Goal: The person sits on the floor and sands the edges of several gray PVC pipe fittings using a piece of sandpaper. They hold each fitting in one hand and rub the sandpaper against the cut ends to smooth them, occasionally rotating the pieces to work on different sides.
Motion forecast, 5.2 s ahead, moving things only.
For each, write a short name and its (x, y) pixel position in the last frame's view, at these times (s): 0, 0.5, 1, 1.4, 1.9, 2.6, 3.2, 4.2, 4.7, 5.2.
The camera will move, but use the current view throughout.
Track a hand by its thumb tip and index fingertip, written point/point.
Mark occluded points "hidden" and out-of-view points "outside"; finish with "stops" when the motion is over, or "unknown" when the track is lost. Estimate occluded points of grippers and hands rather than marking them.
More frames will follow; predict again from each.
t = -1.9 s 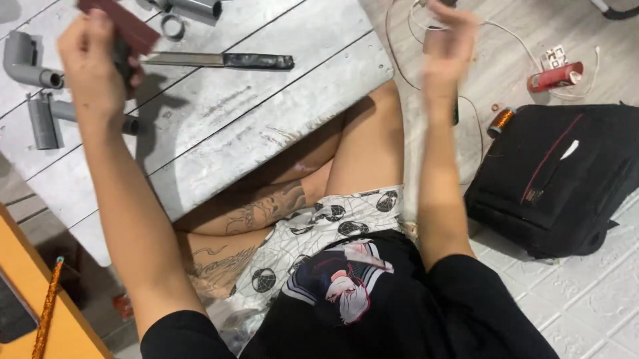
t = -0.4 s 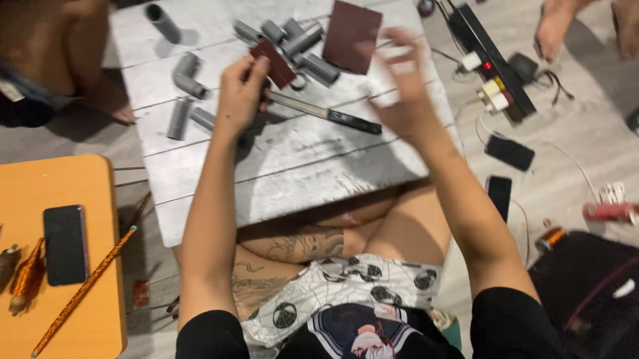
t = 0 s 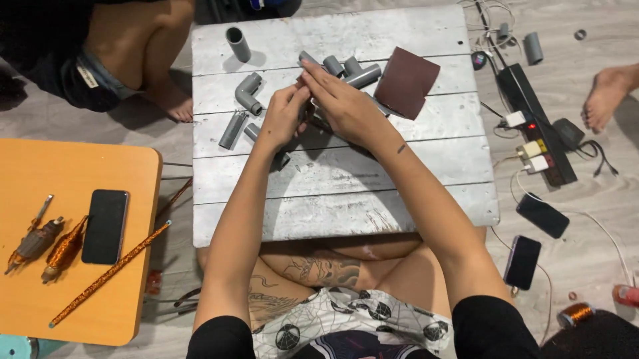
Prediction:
short gray PVC pipe: hidden (313, 90) (303, 79) (305, 76) (315, 85) (317, 86) (308, 84) (303, 83) (307, 87) (315, 94)
small folded maroon sandpaper piece: (338, 83) (341, 76) (345, 69) (341, 80) (346, 86) (339, 83) (329, 73) hidden hidden hidden
left hand: (305, 89)/(313, 104) (316, 91)/(320, 91) (312, 85)/(305, 65) (318, 84)/(304, 62) (328, 92)/(315, 73) (328, 92)/(318, 73) (319, 85)/(313, 65) (312, 81)/(309, 61) (321, 85)/(315, 69) (325, 96)/(323, 78)
right hand: (314, 97)/(304, 70) (334, 89)/(315, 67) (347, 79)/(338, 45) (339, 84)/(327, 60) (340, 84)/(329, 56) (338, 88)/(326, 62) (337, 90)/(325, 60) (335, 101)/(319, 59) (334, 93)/(322, 54) (334, 93)/(322, 53)

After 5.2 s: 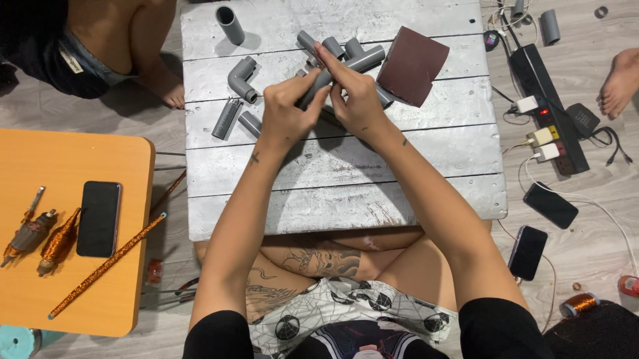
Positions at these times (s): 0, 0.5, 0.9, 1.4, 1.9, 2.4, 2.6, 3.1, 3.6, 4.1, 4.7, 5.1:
short gray PVC pipe: (315, 88) (292, 75) (302, 78) (305, 81) (309, 80) (315, 84) (312, 82) (310, 83) (306, 82) (304, 71) (304, 65) (306, 72)
small folded maroon sandpaper piece: hidden (348, 51) (324, 63) (332, 72) (332, 62) (326, 61) (326, 64) (332, 60) (337, 57) (342, 60) (330, 57) (316, 61)
left hand: (325, 89)/(322, 70) (306, 70)/(299, 50) (313, 79)/(310, 55) (315, 82)/(311, 60) (318, 82)/(314, 61) (325, 85)/(321, 67) (322, 82)/(319, 67) (322, 82)/(319, 71) (316, 83)/(313, 60) (316, 80)/(312, 59) (316, 76)/(311, 49) (316, 78)/(316, 57)
right hand: (335, 85)/(321, 44) (352, 68)/(347, 26) (332, 82)/(317, 47) (331, 82)/(320, 52) (335, 75)/(326, 41) (335, 82)/(324, 44) (332, 82)/(321, 45) (330, 83)/(320, 45) (340, 71)/(333, 31) (340, 70)/(338, 37) (343, 67)/(341, 59) (336, 77)/(317, 67)

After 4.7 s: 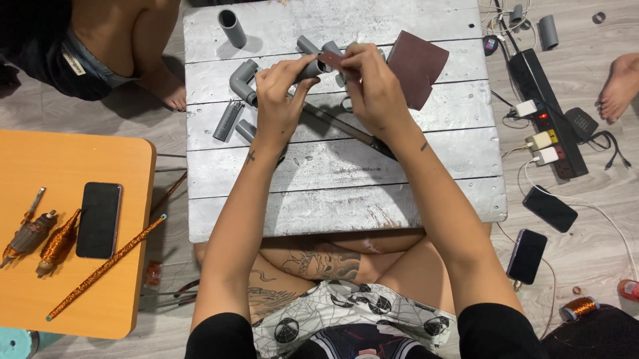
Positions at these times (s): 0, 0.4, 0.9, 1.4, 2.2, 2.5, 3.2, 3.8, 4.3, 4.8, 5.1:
short gray PVC pipe: (309, 70) (310, 76) (322, 79) (318, 72) (312, 75) (310, 77) (311, 75) (306, 80) (317, 77) stops
small folded maroon sandpaper piece: (334, 62) (320, 67) (332, 63) (337, 53) (320, 57) (318, 55) (327, 63) (315, 66) (335, 48) (338, 59) (340, 58)
left hand: (320, 80)/(316, 55) (321, 82)/(321, 62) (329, 86)/(331, 66) (325, 79)/(324, 59) (324, 84)/(322, 62) (323, 84)/(321, 69) (323, 85)/(324, 61) (325, 83)/(327, 65) (330, 85)/(330, 65) (336, 89)/(327, 64) (334, 83)/(322, 62)
right hand: (347, 72)/(345, 64) (340, 82)/(321, 72) (357, 73)/(333, 61) (355, 68)/(340, 49) (341, 87)/(323, 58) (334, 84)/(319, 61) (341, 84)/(332, 68) (333, 89)/(319, 74) (351, 69)/(338, 48) (350, 83)/(343, 47) (354, 82)/(343, 49)

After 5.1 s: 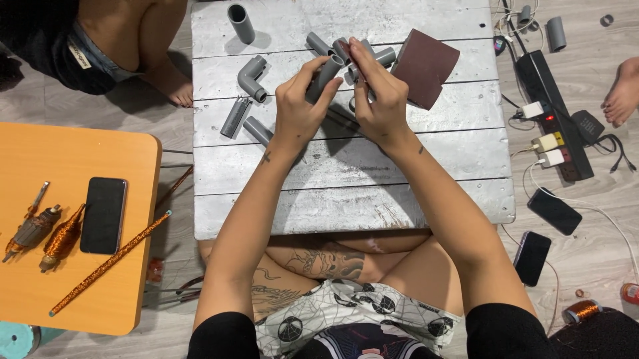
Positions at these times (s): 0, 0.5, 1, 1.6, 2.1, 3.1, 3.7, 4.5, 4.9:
small folded maroon sandpaper piece: (347, 55) (354, 60) (350, 68) (344, 66) (340, 64) hidden hidden hidden hidden
right hand: (361, 80)/(351, 46) (361, 83)/(352, 43) (354, 83)/(345, 56) (353, 84)/(343, 50) (350, 86)/(341, 57) stops

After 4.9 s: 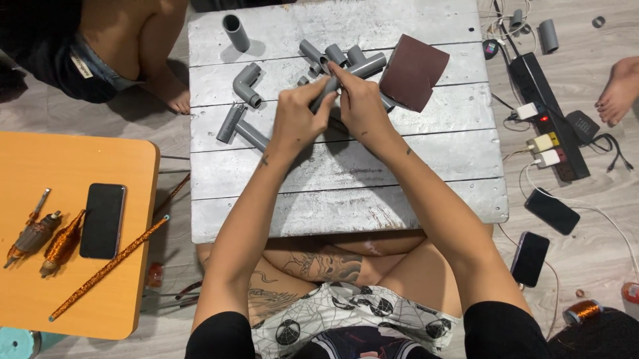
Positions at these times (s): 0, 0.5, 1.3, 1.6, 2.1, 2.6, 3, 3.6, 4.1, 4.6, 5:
short gray PVC pipe: (324, 94) (325, 90) (307, 75) (308, 72) (309, 70) (325, 83) (324, 91) (322, 91) (319, 89) stops
small folded maroon sandpaper piece: hidden hidden (343, 70) (359, 70) (367, 42) (383, 48) (350, 78) (356, 78) (346, 80) (339, 81) (340, 82)
left hand: (330, 96)/(330, 77) (333, 92)/(332, 73) (319, 79)/(314, 57) (318, 81)/(313, 61) (322, 78)/(303, 45) (336, 93)/(322, 84) (339, 89)/(325, 81) (336, 89)/(322, 79) (331, 85)/(322, 76) (330, 88)/(322, 82) (327, 90)/(319, 78)
right hand: (346, 93)/(333, 63) (346, 89)/(334, 58) (353, 82)/(334, 62) (369, 68)/(360, 52) (377, 50)/(383, 44) (383, 57)/(393, 53) (348, 87)/(353, 73) (359, 84)/(344, 74) (351, 87)/(335, 57) (347, 91)/(331, 58) (346, 91)/(331, 58)

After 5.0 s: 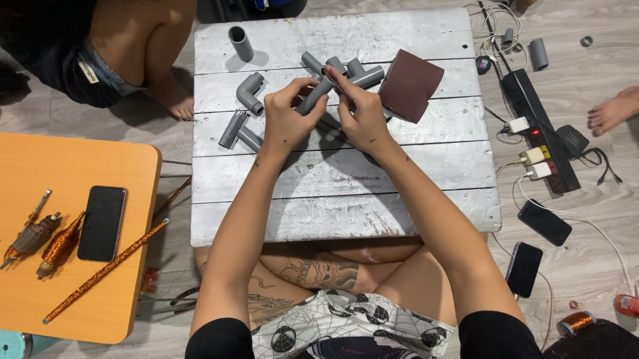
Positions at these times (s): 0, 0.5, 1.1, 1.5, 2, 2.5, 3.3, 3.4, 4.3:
short gray PVC pipe: (315, 96) (318, 98) (316, 90) (318, 91) (316, 93) (320, 103) (330, 108) (326, 104) (317, 95)
small folded maroon sandpaper piece: (338, 87) (344, 76) (340, 64) (347, 69) (332, 83) hidden hidden hidden hidden
left hand: (326, 94)/(318, 82) (324, 100)/(323, 84) (321, 92)/(320, 81) (320, 95)/(321, 83) (323, 93)/(320, 83) (331, 102)/(328, 90) (339, 108)/(335, 95) (335, 104)/(333, 90) (328, 95)/(323, 83)
right hand: (345, 96)/(330, 64) (347, 91)/(339, 60) (339, 79)/(339, 51) (348, 83)/(344, 50) (339, 95)/(325, 65) (345, 109)/(328, 74) (350, 111)/(336, 77) (352, 111)/(336, 79) (346, 106)/(330, 72)

